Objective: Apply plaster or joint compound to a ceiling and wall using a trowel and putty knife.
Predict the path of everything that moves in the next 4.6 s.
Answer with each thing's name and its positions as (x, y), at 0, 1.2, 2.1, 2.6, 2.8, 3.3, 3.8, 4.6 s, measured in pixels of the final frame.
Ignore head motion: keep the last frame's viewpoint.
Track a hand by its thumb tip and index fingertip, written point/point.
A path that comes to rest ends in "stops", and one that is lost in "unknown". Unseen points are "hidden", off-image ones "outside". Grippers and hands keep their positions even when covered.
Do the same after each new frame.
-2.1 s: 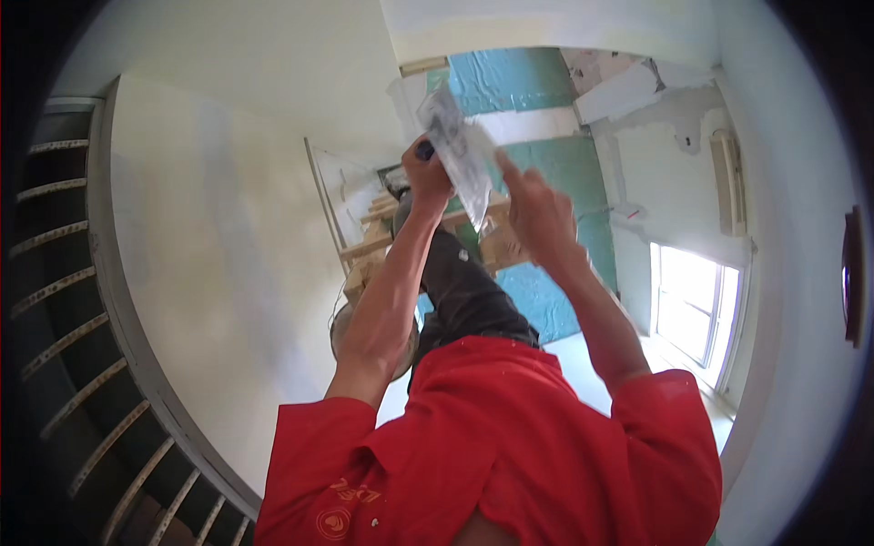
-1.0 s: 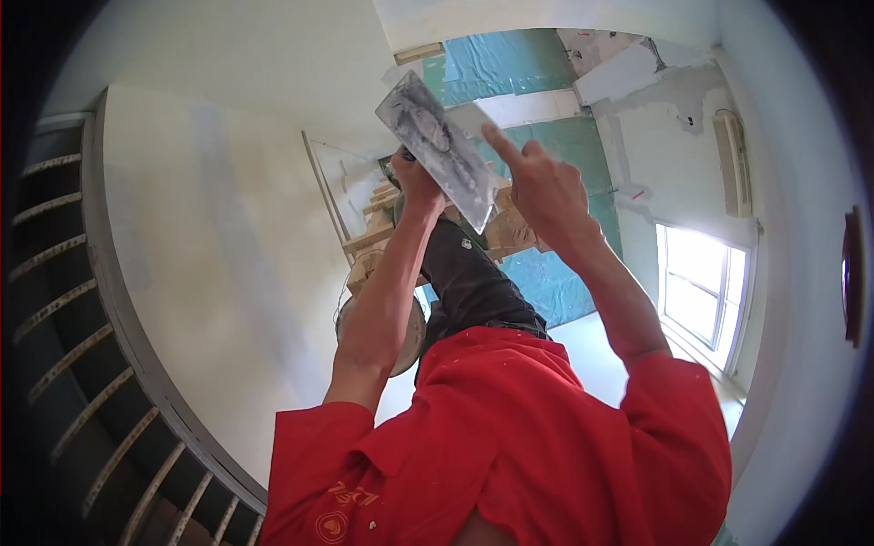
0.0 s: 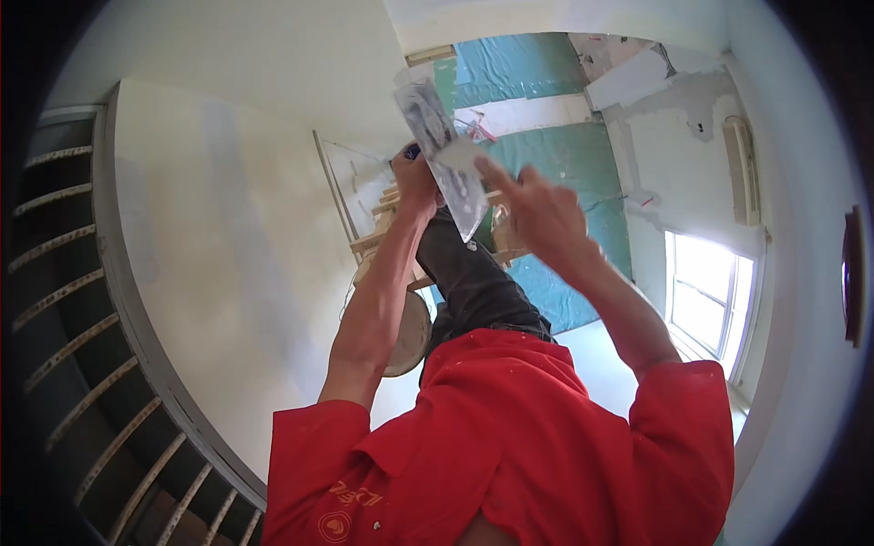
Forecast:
rectangular steel trowel: (440, 153) (385, 146) (439, 114) (404, 74) (414, 78) (403, 87) (433, 97) (471, 134)
wooden-handled putty knife: (464, 157) (489, 94) (493, 88) (478, 59) (471, 58) (501, 45) (493, 92) (532, 125)
left hand: (434, 146)/(440, 145) (380, 135)/(383, 130) (424, 114)/(427, 123) (393, 77)/(400, 82) (406, 73)/(411, 79) (401, 79)/(406, 79) (424, 88)/(432, 84) (457, 117)/(471, 118)
right hand: (515, 177)/(482, 141) (540, 140)/(511, 107) (527, 123)/(525, 105) (500, 91)/(509, 95) (490, 79)/(493, 94) (501, 104)/(510, 122) (517, 112)/(516, 129) (548, 144)/(558, 173)

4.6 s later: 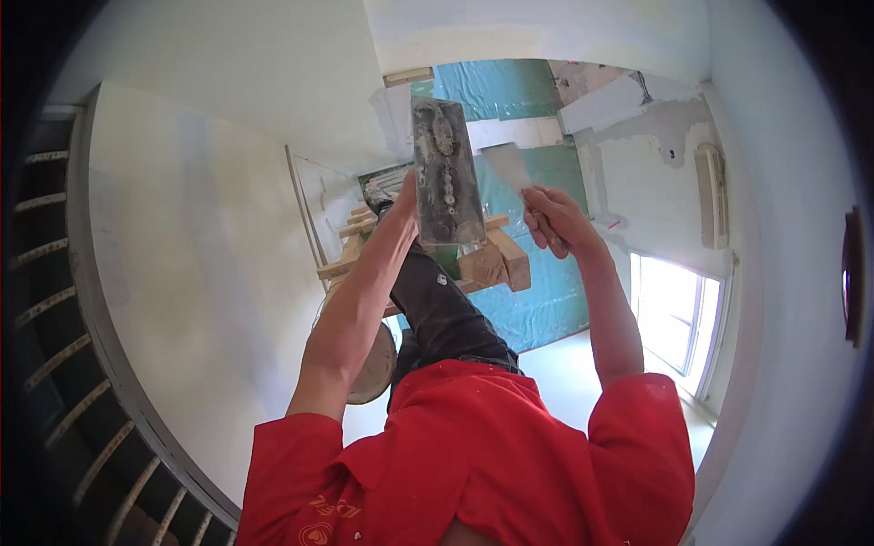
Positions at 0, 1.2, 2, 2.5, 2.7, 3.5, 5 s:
rectangular steel trowel: (445, 172) (331, 176) (467, 239) (530, 308) (486, 273) (531, 275) (520, 259)
wooden-handled putty knife: (508, 167) (445, 209) (586, 241) (597, 237) (593, 234) (546, 185) (464, 213)
left hand: (433, 154)/(447, 155) (323, 173)/(341, 162) (465, 255)/(458, 229) (514, 310)/(521, 296) (485, 294)/(485, 275) (527, 298)/(525, 278) (517, 284)/(516, 266)
right hand: (522, 187)/(530, 216) (457, 260)/(466, 279) (588, 272)/(584, 265) (615, 269)/(615, 258) (628, 258)/(625, 248) (590, 154)/(585, 166) (470, 167)/(479, 182)

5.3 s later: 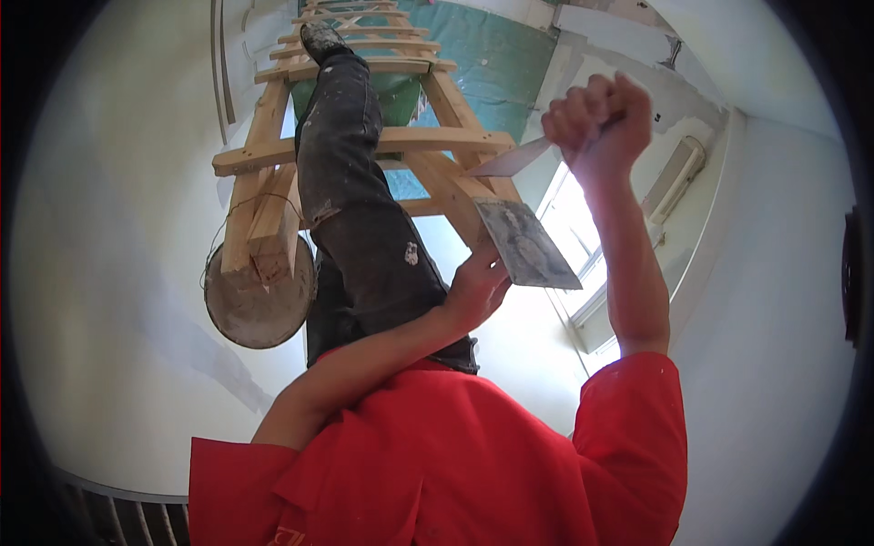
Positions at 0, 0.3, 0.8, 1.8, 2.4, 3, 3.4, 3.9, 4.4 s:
wooden-handled putty knife: (511, 161) (497, 184) (480, 183) (487, 187) (482, 189) (492, 188) (509, 186) (514, 186) (518, 182)
right hand: (590, 90)/(592, 121) (599, 88)/(601, 121) (512, 84)/(521, 121) (580, 81)/(580, 120) (559, 88)/(561, 121) (557, 96)/(561, 125) (587, 87)/(592, 120) (597, 97)/(598, 131) (594, 111)/(589, 144)

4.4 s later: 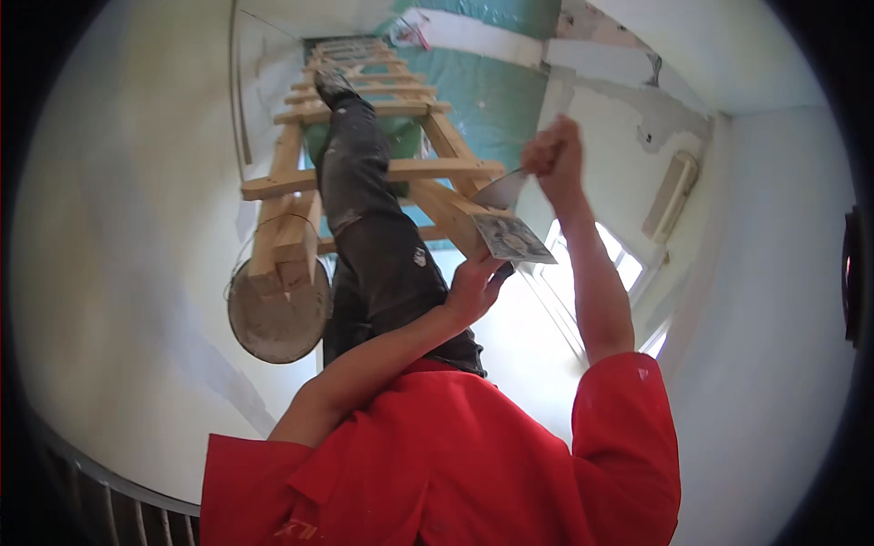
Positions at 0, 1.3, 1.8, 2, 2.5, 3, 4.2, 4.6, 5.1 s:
rectangular steel trowel: (512, 240) (611, 197) (666, 198) (692, 222) (641, 215) (705, 204) (678, 214) (725, 194) (749, 303)
wooden-handled putty knife: (503, 191) (508, 160) (553, 256) (587, 313) (673, 278) (646, 287) (667, 272) (645, 258) (619, 197)
left hand: (507, 275)/(512, 257) (557, 211)/(599, 188) (534, 305)/(541, 299) (547, 325)/(510, 354) (631, 283)/(584, 324) (626, 260)/(592, 298) (646, 251)/(597, 292) (613, 256)/(575, 306) (612, 209)/(593, 269)
right hand: (558, 121)/(558, 150) (565, 280)/(580, 250) (679, 225)/(674, 201) (696, 231)/(696, 205) (668, 208)/(663, 200) (705, 198)/(697, 190) (687, 211)/(678, 204) (722, 207)/(722, 194) (766, 312)/(784, 295)

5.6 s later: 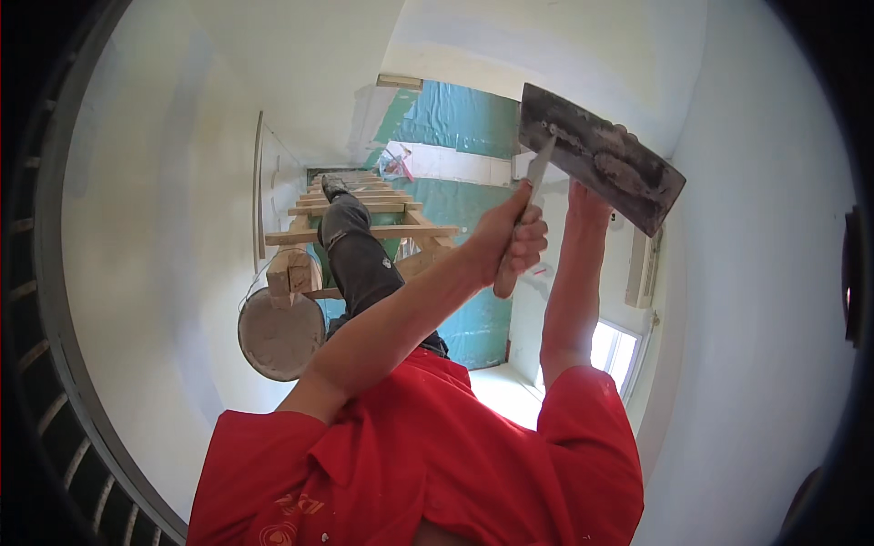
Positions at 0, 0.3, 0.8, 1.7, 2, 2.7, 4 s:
rectangular steel trowel: (601, 158) (602, 162) (556, 162) (493, 195) (513, 171) (478, 154) (444, 134)
wooden-handled putty knife: (538, 167) (539, 140) (527, 152) (440, 160) (473, 241) (480, 41) (415, 132)
left hand: (499, 170)/(491, 206) (502, 150)/(490, 190) (507, 160)/(487, 198) (430, 184)/(419, 214) (436, 190)/(409, 224) (441, 74)/(422, 95) (384, 157)/(373, 210)
right hand: (625, 165)/(622, 150) (635, 162)/(632, 146) (560, 153)/(564, 148) (510, 186)/(517, 188) (509, 166)/(520, 165) (501, 190)/(478, 180) (477, 130)/(481, 105)

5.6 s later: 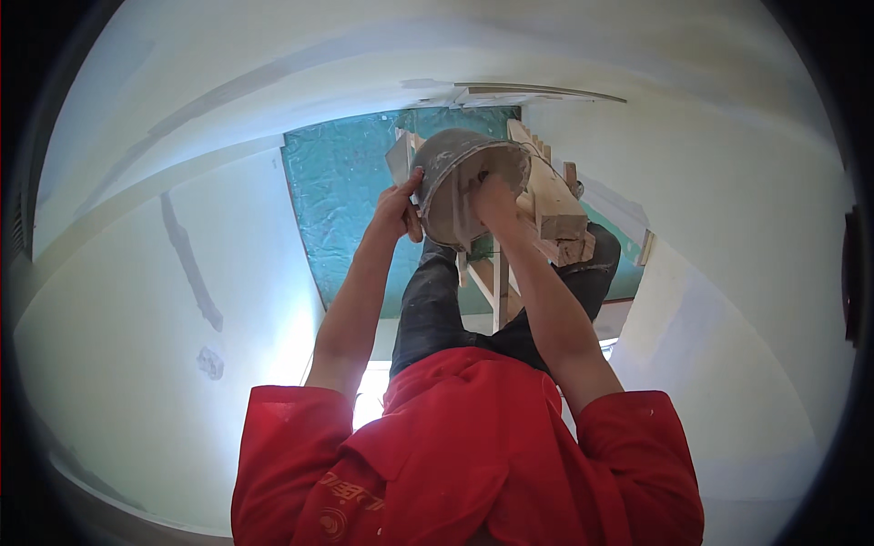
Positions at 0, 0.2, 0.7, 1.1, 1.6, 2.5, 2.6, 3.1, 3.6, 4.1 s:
rectangular steel trowel: (464, 207) (457, 236) (461, 239) (472, 220) (519, 267) (731, 228) (718, 205) (830, 215) (809, 137) hidden
wooden-handled putty knife: (402, 161) (406, 158) (407, 161) (408, 160) (386, 164) (732, 284) (738, 312) (836, 318) hidden hidden
plaster bucket with wire handle: (470, 184) (473, 179) (472, 173) (473, 179) (470, 185) (428, 531) (428, 531) hidden hidden hidden
left hand: (413, 171)/(418, 188) (416, 170)/(421, 188) (423, 173)/(425, 191) (421, 176)/(424, 190) (403, 181)/(400, 193) (669, 312)/(630, 312) (642, 346)/(668, 334) (768, 316)/(717, 323) unknown
right hand: (476, 184)/(484, 190) (458, 200)/(474, 199) (462, 216)/(466, 214) (478, 203)/(462, 199) (504, 264)/(511, 232) (731, 260)/(739, 242) (714, 241)/(720, 215) (829, 244)/(839, 211) (809, 173)/(812, 131) unknown

